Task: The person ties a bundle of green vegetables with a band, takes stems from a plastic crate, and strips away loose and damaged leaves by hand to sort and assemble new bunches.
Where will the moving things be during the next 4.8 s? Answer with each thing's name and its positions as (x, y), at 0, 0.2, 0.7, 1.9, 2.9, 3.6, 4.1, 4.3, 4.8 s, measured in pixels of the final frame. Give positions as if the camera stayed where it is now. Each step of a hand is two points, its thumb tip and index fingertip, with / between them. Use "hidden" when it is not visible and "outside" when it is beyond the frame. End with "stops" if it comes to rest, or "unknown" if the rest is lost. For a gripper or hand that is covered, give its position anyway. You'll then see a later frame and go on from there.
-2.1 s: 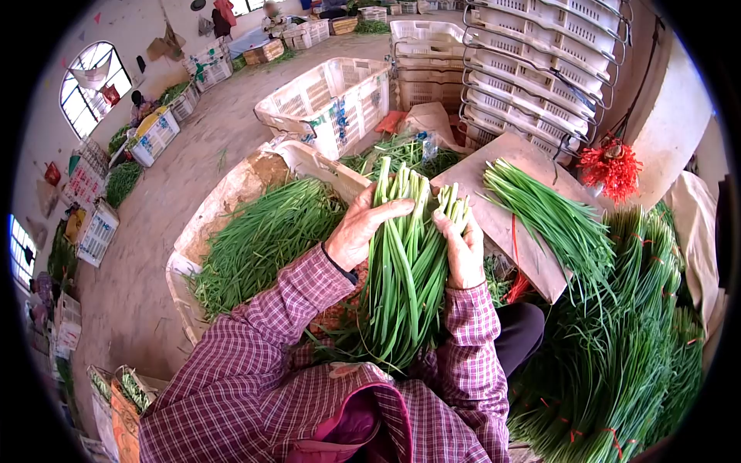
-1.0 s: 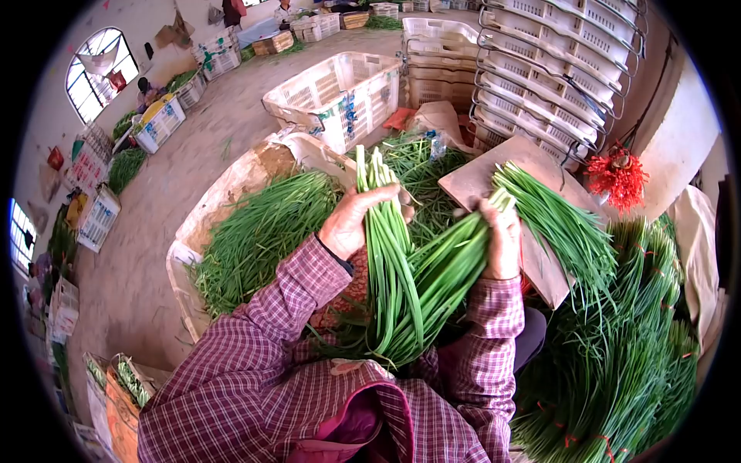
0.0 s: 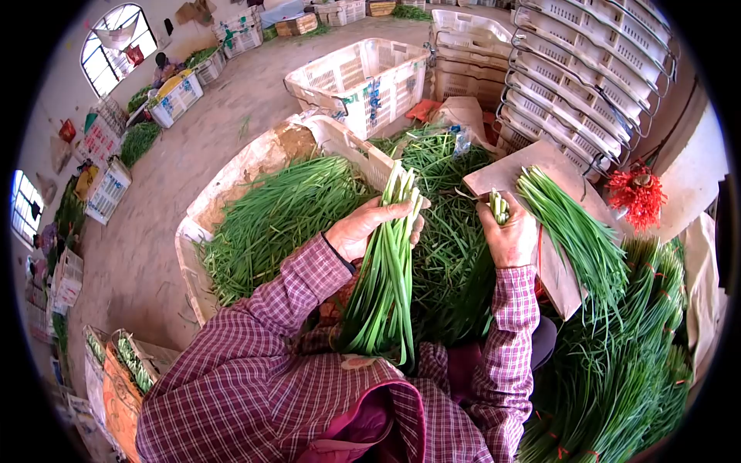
large bunch of garlic chives: (384, 266) (388, 265) (386, 266) (371, 259) (434, 255) (436, 301) (413, 228) (377, 186) (364, 180)
small bunch of garlic chives: (480, 272) (455, 277) (433, 274) (434, 270) hidden hidden hidden hidden hidden
left hand: (411, 205)/(426, 204) (407, 201)/(424, 203) (412, 216)/(423, 202) (394, 204)/(403, 196) (450, 192)/(460, 176) (437, 246)/(456, 220) (376, 107)/(406, 90) (280, 51)/(303, 32) (286, 73)/(307, 48)
right hand: (475, 206)/(484, 200) (441, 227)/(448, 217) (424, 225)/(428, 212) (440, 209)/(448, 204) (463, 162)/(465, 152) (428, 208)/(427, 195) (430, 244)/(443, 172) (464, 259)/(465, 228) (459, 216)/(458, 214)

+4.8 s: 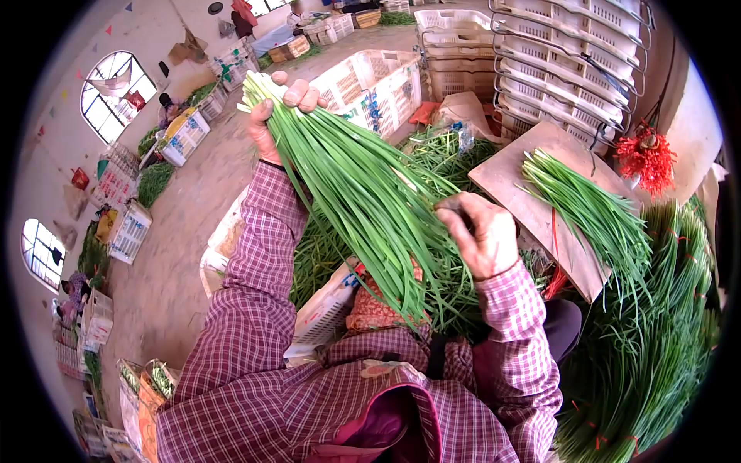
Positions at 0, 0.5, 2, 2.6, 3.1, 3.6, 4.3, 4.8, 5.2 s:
large bunch of garlic chives: (353, 191) (338, 184) (337, 214) (296, 176) (296, 151) (368, 252) (374, 272) stops
single long chive leaf: hidden hidden hidden (422, 134) (495, 145) (522, 265) hidden hidden hidden
left hand: (263, 106)/(278, 79) (240, 108)/(251, 83) (212, 166)/(216, 130) (290, 165)/(298, 130) (374, 187)/(380, 163) (430, 313)/(436, 305) (432, 349)/(434, 343) stops
right hand: (451, 211)/(451, 209) (468, 196)/(477, 199) (427, 229)/(422, 221) (518, 154)/(524, 152) (573, 163)/(574, 162) (589, 245)/(591, 245) (397, 252)/(394, 248) (384, 253)/(387, 247) (464, 171)/(459, 175)

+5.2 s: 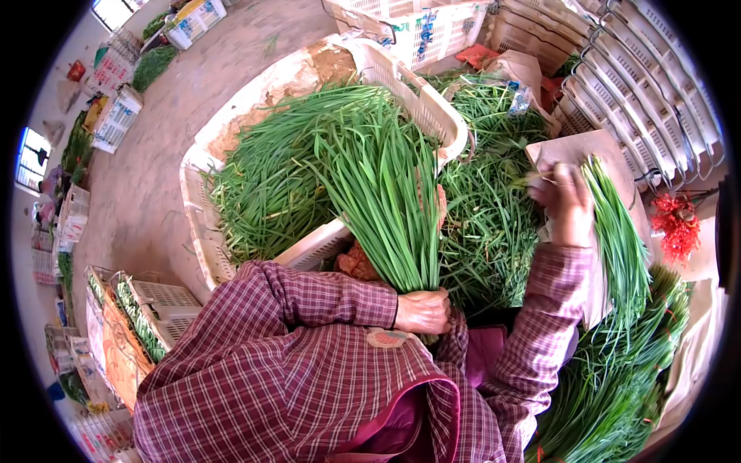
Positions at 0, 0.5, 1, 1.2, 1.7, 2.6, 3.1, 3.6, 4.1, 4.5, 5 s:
large bunch of garlic chives: (391, 218) (393, 219) (381, 213) (383, 217) (384, 216) (387, 218) (388, 214) (391, 214) (395, 213) (383, 206) (372, 197)
left hand: (432, 326)/(436, 318) (437, 323)/(439, 317) (443, 323)/(458, 316) (443, 322)/(460, 316) (438, 321)/(453, 318) (439, 320)/(454, 317) (434, 322)/(437, 316) (438, 327)/(433, 322) (429, 328)/(428, 321) (459, 316)/(473, 308) (458, 318)/(474, 312)
right hand: (560, 165)/(549, 163) (470, 223)/(472, 210) (397, 233)/(389, 226) (427, 225)/(422, 220) (420, 245)/(423, 237) (421, 255)/(428, 250) (475, 211)/(481, 215) (614, 238)/(610, 236) (541, 265)/(546, 253) (396, 202)/(389, 201) (380, 184)/(377, 177)

